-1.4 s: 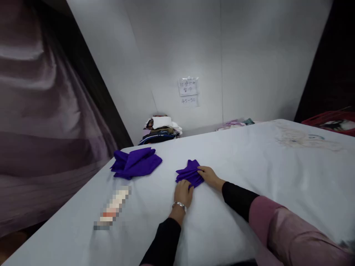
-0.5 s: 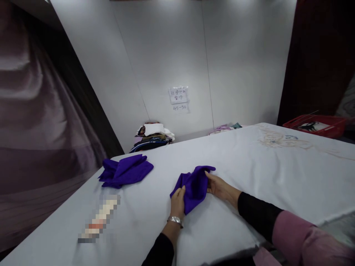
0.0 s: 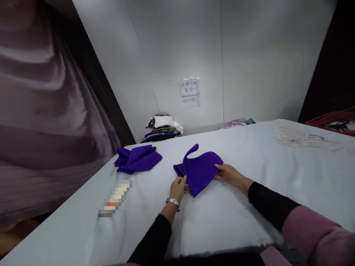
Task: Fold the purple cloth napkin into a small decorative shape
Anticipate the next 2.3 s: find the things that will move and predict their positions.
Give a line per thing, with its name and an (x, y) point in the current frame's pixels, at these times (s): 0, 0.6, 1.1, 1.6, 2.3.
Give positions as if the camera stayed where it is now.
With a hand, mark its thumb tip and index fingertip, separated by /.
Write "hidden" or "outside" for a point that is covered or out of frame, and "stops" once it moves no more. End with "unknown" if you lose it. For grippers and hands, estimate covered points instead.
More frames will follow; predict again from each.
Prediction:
purple cloth napkin: (200, 170) (199, 175) (203, 176) (204, 178) (201, 160)
left hand: (186, 175)/(185, 182) (188, 175)/(187, 179) (196, 186)/(195, 188) (196, 185)/(195, 184) (177, 178)/(177, 175)
right hand: (215, 165)/(213, 165) (212, 169)/(214, 169) (193, 177)/(192, 172) (188, 174)/(192, 177) (237, 158)/(239, 161)

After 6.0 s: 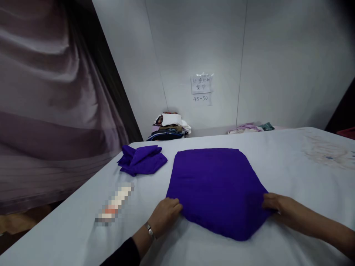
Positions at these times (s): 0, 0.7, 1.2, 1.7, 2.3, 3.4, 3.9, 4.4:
purple cloth napkin: (215, 188) (218, 198) (215, 197) (215, 192) (193, 186) (198, 185) (197, 185) (189, 174)
left hand: (178, 208)/(179, 213) (158, 236)/(171, 229) (152, 226)/(163, 216) (150, 215)/(158, 212) (157, 243)/(158, 233) unknown

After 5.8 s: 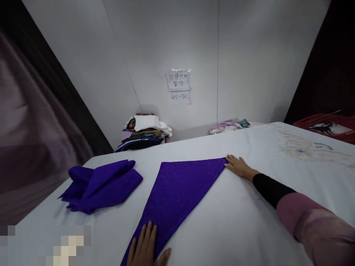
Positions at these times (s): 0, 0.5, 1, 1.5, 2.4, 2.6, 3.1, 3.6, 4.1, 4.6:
purple cloth napkin: (179, 191) (179, 196) (196, 194) (204, 200) (202, 198) stops
left hand: (163, 249)/(156, 227) (160, 250)/(161, 226) (159, 240)/(170, 221) (209, 238)/(200, 213) (160, 265)/(146, 240) outside/(117, 253) (192, 222)/(182, 203) unknown
right hand: (225, 165)/(224, 158) (228, 167)/(219, 164) (259, 178)/(248, 173) (223, 224)/(211, 205) unknown

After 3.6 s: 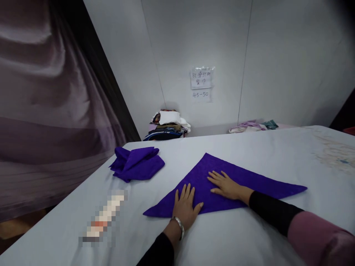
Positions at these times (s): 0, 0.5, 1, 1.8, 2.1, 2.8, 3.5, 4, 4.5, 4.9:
right hand: (211, 192)/(207, 178) (206, 179)/(203, 167) unknown

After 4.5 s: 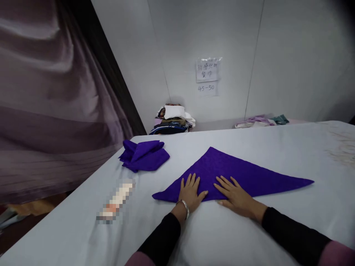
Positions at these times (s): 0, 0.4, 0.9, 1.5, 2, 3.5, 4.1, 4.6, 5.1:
left hand: (206, 191)/(199, 177) (224, 191)/(216, 176) (179, 189)/(172, 179) (185, 182)/(181, 174) (182, 182)/(181, 176) (199, 198)/(195, 180) (198, 196)/(195, 180) stops

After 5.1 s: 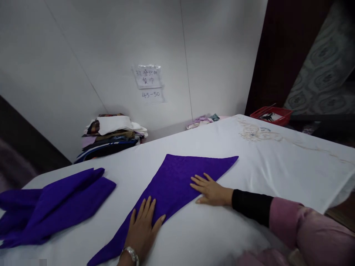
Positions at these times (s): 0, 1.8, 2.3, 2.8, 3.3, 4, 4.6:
left hand: (162, 217)/(155, 200) (199, 201)/(190, 186) (127, 239)/(115, 228) (156, 218)/(147, 203) (160, 217)/(152, 203) (160, 220)/(153, 206) (159, 221)/(152, 207)

